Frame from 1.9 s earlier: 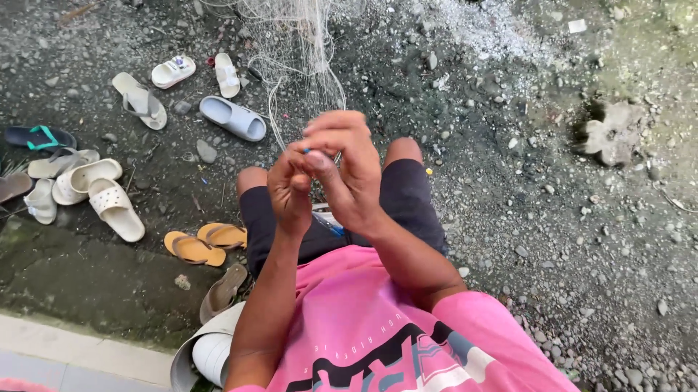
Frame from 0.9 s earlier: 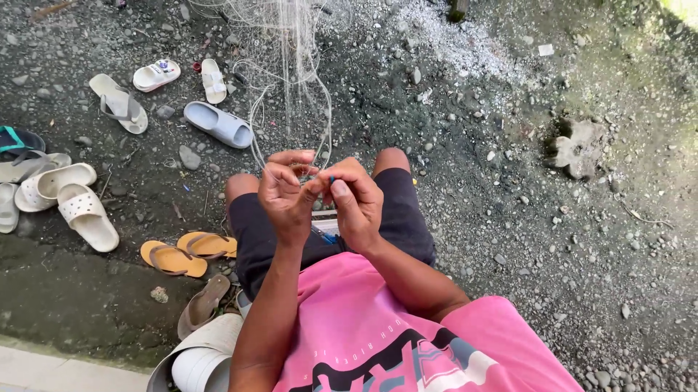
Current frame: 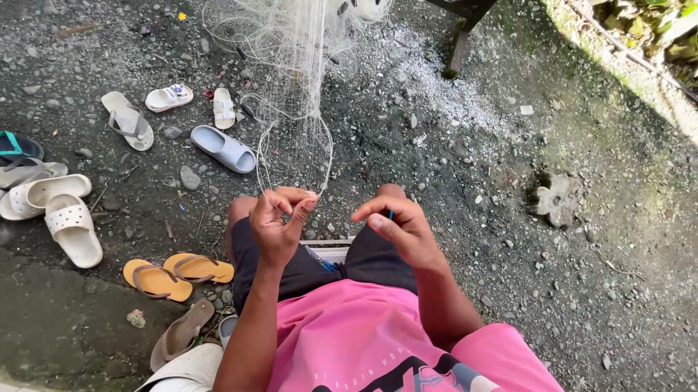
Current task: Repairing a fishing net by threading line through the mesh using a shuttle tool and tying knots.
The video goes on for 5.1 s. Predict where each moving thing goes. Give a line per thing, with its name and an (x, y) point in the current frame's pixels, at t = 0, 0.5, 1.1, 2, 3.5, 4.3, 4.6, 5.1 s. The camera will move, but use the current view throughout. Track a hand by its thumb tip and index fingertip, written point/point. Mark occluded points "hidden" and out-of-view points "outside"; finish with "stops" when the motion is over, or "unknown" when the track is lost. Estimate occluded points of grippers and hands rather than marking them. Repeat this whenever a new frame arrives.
white fishing net: (297, 71) (303, 68) (305, 64) (319, 75) (246, 145) (290, 158) (305, 157) (306, 158)
blue netting shuttle: (389, 215) (395, 226) (390, 215) hidden (214, 220) (257, 224) (272, 218) (277, 214)
small blue-handled scissors: (324, 262) (324, 262) (324, 262) (324, 262) (342, 235) (321, 196) (344, 197) (322, 190)
left hand: (313, 198)/(291, 216) (315, 198)/(293, 216) (312, 193)/(291, 212) (325, 205)/(312, 197) (239, 194)/(233, 202) (286, 200)/(277, 207) (303, 198)/(294, 205) (308, 195)/(299, 200)
right hand: (372, 217)/(356, 218) (360, 219)/(348, 220) (361, 212)/(350, 215) (298, 213)/(297, 210) (341, 245)/(337, 233) (321, 203)/(310, 194) (322, 199)/(322, 198) (321, 192)/(317, 187)

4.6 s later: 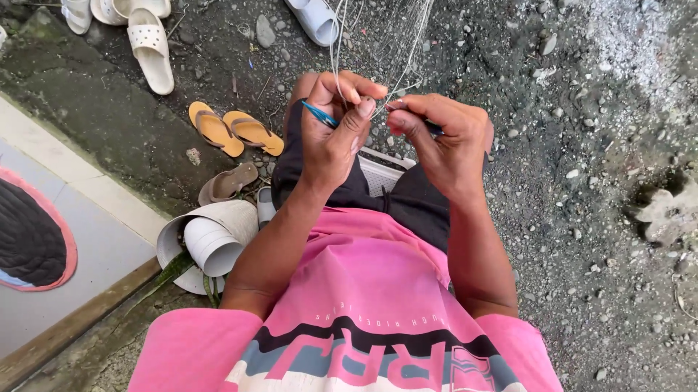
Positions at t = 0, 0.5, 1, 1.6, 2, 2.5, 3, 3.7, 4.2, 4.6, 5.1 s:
white fishing net: (390, 44) (392, 45) (370, 37) (371, 39) (378, 43) (376, 38) outside outside (430, 16) (418, 25) (507, 44)
blue netting shuttle: (321, 114) (329, 112) (299, 103) (293, 106) (307, 118) (303, 113) (301, 89) (348, 101) (495, 146) (520, 142) (511, 123)
small blue-handled scissors: (420, 120) (396, 99) (426, 115) (402, 95) (389, 85) (402, 86) (369, 178) (370, 184) stops
left hand: (367, 102)/(354, 107) (375, 100)/(361, 103) (341, 83)/(328, 90) (342, 95)/(323, 100) (354, 105)/(335, 109) (350, 102)/(326, 107) (349, 79)/(332, 83) (403, 92)/(387, 90) (419, 144)/(398, 102) (383, 93)/(381, 103) (428, 47)/(431, 53)
right hand: (391, 112)/(391, 111) (394, 103)/(391, 93) (393, 96)/(398, 96) (372, 85)/(376, 82) (383, 85)/(385, 80) (400, 95)/(393, 90) (358, 169)/(359, 164) (337, 122)/(351, 99) (548, 124)/(534, 114) (559, 124)/(535, 122) (492, 109)/(488, 112)

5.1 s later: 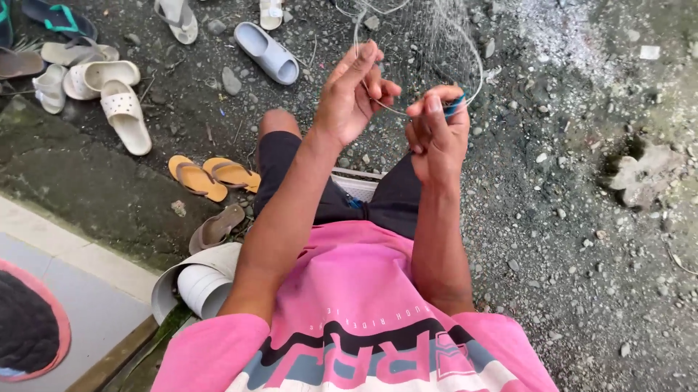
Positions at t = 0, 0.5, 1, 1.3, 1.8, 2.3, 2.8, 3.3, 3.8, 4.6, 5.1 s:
white fishing net: (431, 41) (407, 92) (405, 98) (407, 90) (422, 82) (412, 86) (402, 93) (408, 99) (405, 100) (410, 103) (414, 100)
blue netting shuttle: (453, 107) (460, 119) (460, 118) (460, 121) (464, 122) (460, 121) stops
left hand: (366, 55)/(371, 61) (338, 93)/(346, 98) (336, 101)/(342, 106) (343, 94)/(339, 98) (346, 85)/(343, 86) (353, 94)/(343, 90) (348, 97)/(335, 93) (351, 98)/(340, 95) (352, 100)/(342, 96) (363, 99)/(351, 87) (361, 105)/(348, 96)
right hand: (433, 98)/(431, 102) (445, 108)/(441, 112) (443, 109)/(441, 114) (442, 111)/(440, 115) (446, 113)/(443, 118) (442, 112)/(440, 116) (434, 112)/(433, 116) stops

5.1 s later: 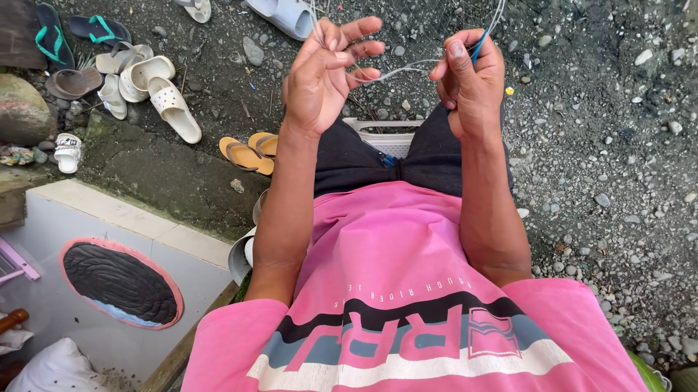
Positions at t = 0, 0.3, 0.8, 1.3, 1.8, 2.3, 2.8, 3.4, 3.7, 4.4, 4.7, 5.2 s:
white fishing net: (414, 33) (420, 26) (402, 21) outside outside (384, 4) (388, 9) (398, 7) (395, 10) (330, 41) (319, 43) (325, 39)
blue netting shuttle: (478, 49) (473, 51) (455, 44) (455, 57) (461, 59) (450, 63) (448, 60) (447, 59) (443, 61) (400, 105) (389, 116) (388, 106)
small blue-handled scissors: (387, 160) (387, 160) (387, 160) (387, 160) (387, 160) (387, 160) (387, 160) (387, 160) (387, 160) (384, 148) (391, 127) (361, 126)
left hand: (350, 56)/(332, 49) (371, 62)/(339, 60) (352, 73)/(325, 75) (350, 48)/(335, 45) (362, 22)/(397, 8) (315, 38)/(334, 28) (309, 41)/(323, 33) (361, 53)/(334, 46) (366, 63)/(334, 56) (313, 68)/(285, 65) (303, 70)/(276, 69) (303, 72)/(277, 68)
right hand: (452, 42)/(449, 49) (446, 43)/(444, 52) (429, 43)/(430, 49) (431, 55)/(433, 62) (441, 58)/(440, 63) (430, 62)/(432, 66) (425, 60)/(428, 66) (424, 58)/(427, 64) (421, 58)/(423, 64) (384, 162)/(386, 137) (389, 131)/(380, 115) (355, 98)/(348, 89)

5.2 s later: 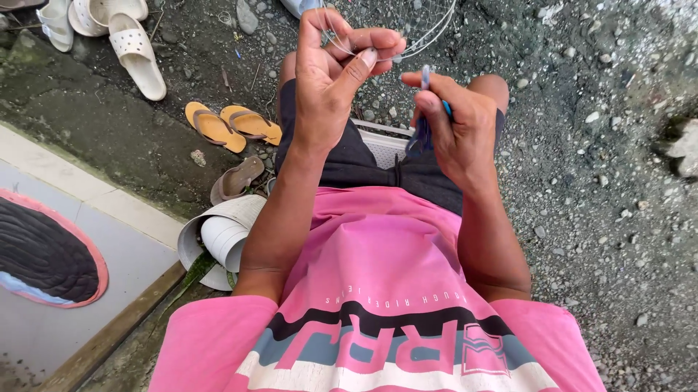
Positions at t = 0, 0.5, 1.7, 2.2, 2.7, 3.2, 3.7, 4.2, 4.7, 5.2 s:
white fishing net: (409, 24) (416, 23) outside outside outside outside outside outside outside outside
blue netting shuttle: (446, 109) (433, 86) hidden (447, 27) outside outside (532, 12) (438, 61) (477, 77) (453, 94)
small blue-handled scissors: (422, 122) (414, 99) (373, 139) (379, 156) stops
left hand: (374, 52)/(346, 40) (378, 55)/(354, 43) (318, 12)/outside (423, 80)/(436, 21) (407, 50)/(411, 51) (379, 18)/outside (430, 35)/(436, 41) (369, 47)/(377, 54) (373, 60)/(373, 59) (385, 68)/(384, 66)
right hand: (419, 93)/(405, 82) (399, 68)/(400, 78) (369, 151)/(370, 130) (433, 35)/(419, 18) outside outside (579, 4)/outside (393, 55)/(398, 51) (416, 58)/(419, 56) (387, 85)/(400, 47)

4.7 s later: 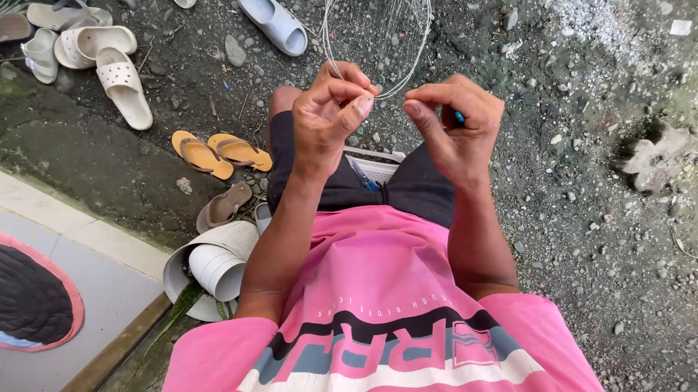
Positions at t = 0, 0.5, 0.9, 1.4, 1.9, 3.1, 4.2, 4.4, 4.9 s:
white fishing net: (384, 38) (388, 40) (390, 43) (393, 45) (428, 45) (428, 61) (407, 43) (403, 36) (397, 9)
blue netting shuttle: (458, 115) (439, 130) (437, 128) (453, 92) (482, 120) (470, 129) (464, 142) (468, 131) (423, 76)
left hand: (369, 101)/(369, 100) (380, 108)/(379, 106) (375, 108)/(374, 106) (363, 92)/(355, 89) (373, 67)/(392, 71) (395, 109)/(365, 109) (406, 102)/(354, 99) (394, 83)/(349, 92) (379, 90)/(336, 87)
right hand: (406, 100)/(408, 98) (382, 122)/(393, 91) (398, 103)/(402, 103) (418, 90)/(415, 92) (444, 107)/(443, 107) (431, 113)/(429, 113) (442, 88)/(448, 87) (441, 92)/(450, 77) (436, 73)/(431, 67)

